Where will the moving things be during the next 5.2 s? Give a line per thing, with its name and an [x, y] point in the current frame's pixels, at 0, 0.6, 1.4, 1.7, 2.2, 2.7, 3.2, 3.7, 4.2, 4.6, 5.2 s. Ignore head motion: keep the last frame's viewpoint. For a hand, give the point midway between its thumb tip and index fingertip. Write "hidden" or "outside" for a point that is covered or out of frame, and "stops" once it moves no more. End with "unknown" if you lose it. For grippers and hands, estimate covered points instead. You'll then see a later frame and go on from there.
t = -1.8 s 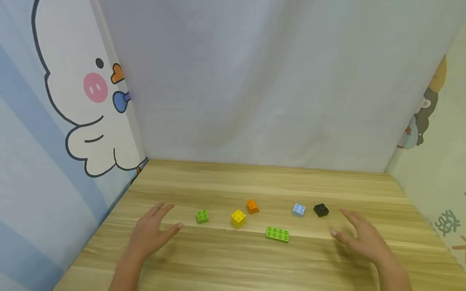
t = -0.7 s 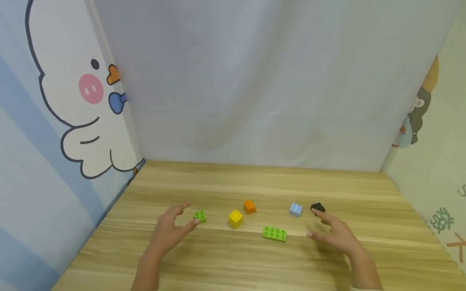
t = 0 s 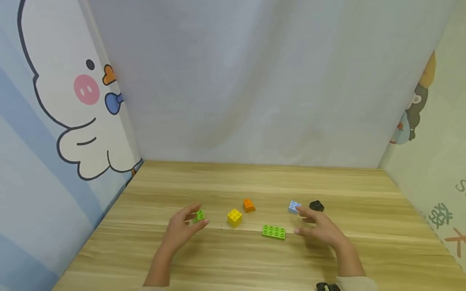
yellow square building brick: [234, 217] [234, 217] [234, 217] [234, 217] [235, 216] [235, 216] [234, 215] [240, 217] [246, 221] [252, 223] [257, 226]
long lime green building plate: [274, 232] [274, 232] [274, 232] [274, 232] [273, 231] [273, 232] [272, 229] [279, 222] [282, 216] [280, 213] [275, 211]
left hand: [204, 209] [216, 210] [226, 211] [228, 212] [232, 213] [232, 214] [232, 213] [236, 214] [241, 217] [247, 218] [251, 221]
right hand: [289, 215] [275, 214] [272, 224] [272, 226] [272, 228] [273, 230] [273, 228] [278, 223] [280, 215] [277, 212] [273, 210]

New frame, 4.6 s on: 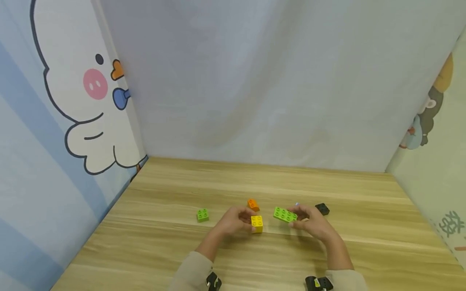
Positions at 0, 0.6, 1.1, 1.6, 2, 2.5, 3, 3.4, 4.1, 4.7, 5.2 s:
yellow square building brick: [257, 224] [262, 227] [262, 227] [262, 228] [262, 231] stops
long lime green building plate: [285, 215] [281, 213] [277, 214] [270, 218] [267, 220] [264, 222] stops
right hand: [283, 213] [278, 211] [274, 211] [269, 215] [266, 217] [263, 218] stops

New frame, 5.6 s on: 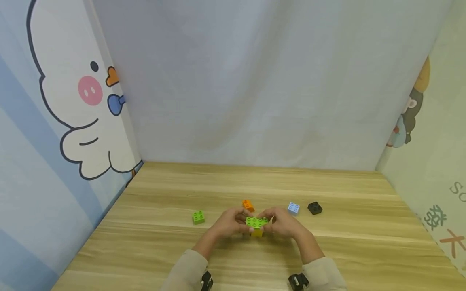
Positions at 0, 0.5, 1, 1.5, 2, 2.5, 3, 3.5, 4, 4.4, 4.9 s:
light blue square building brick: [293, 208] [293, 208] [293, 208] [293, 208] [293, 208] [293, 208] [293, 208] [292, 209] [292, 205] [288, 209] [284, 212]
right hand: [256, 220] [260, 214] [270, 213] [279, 209] [286, 206] [288, 204] [288, 206] [288, 207] [288, 203] [285, 206] [280, 209]

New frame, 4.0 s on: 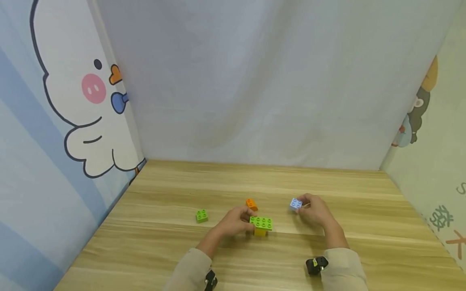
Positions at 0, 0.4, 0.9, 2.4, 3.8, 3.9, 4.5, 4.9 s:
light blue square building brick: [296, 205] [293, 209] [288, 211] [267, 214] [261, 218] stops
right hand: [291, 202] [289, 205] [284, 208] [262, 210] [258, 215] stops

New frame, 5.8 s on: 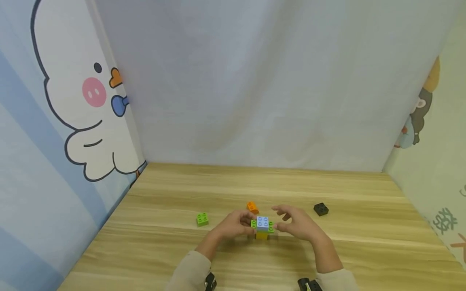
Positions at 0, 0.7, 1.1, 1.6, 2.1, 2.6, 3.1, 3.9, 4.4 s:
right hand: [268, 213] [282, 212] [290, 210] [299, 208] [307, 205] [311, 202] [312, 201] [312, 205] [313, 199]

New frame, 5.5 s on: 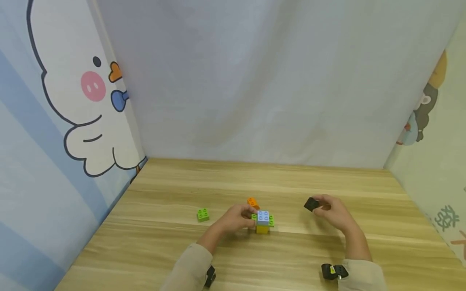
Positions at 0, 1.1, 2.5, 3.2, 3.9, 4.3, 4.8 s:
black square building brick: [312, 204] [287, 204] [265, 211] stops
right hand: [306, 201] [282, 201] [260, 208] [260, 210] [259, 211] [264, 209] [263, 214]

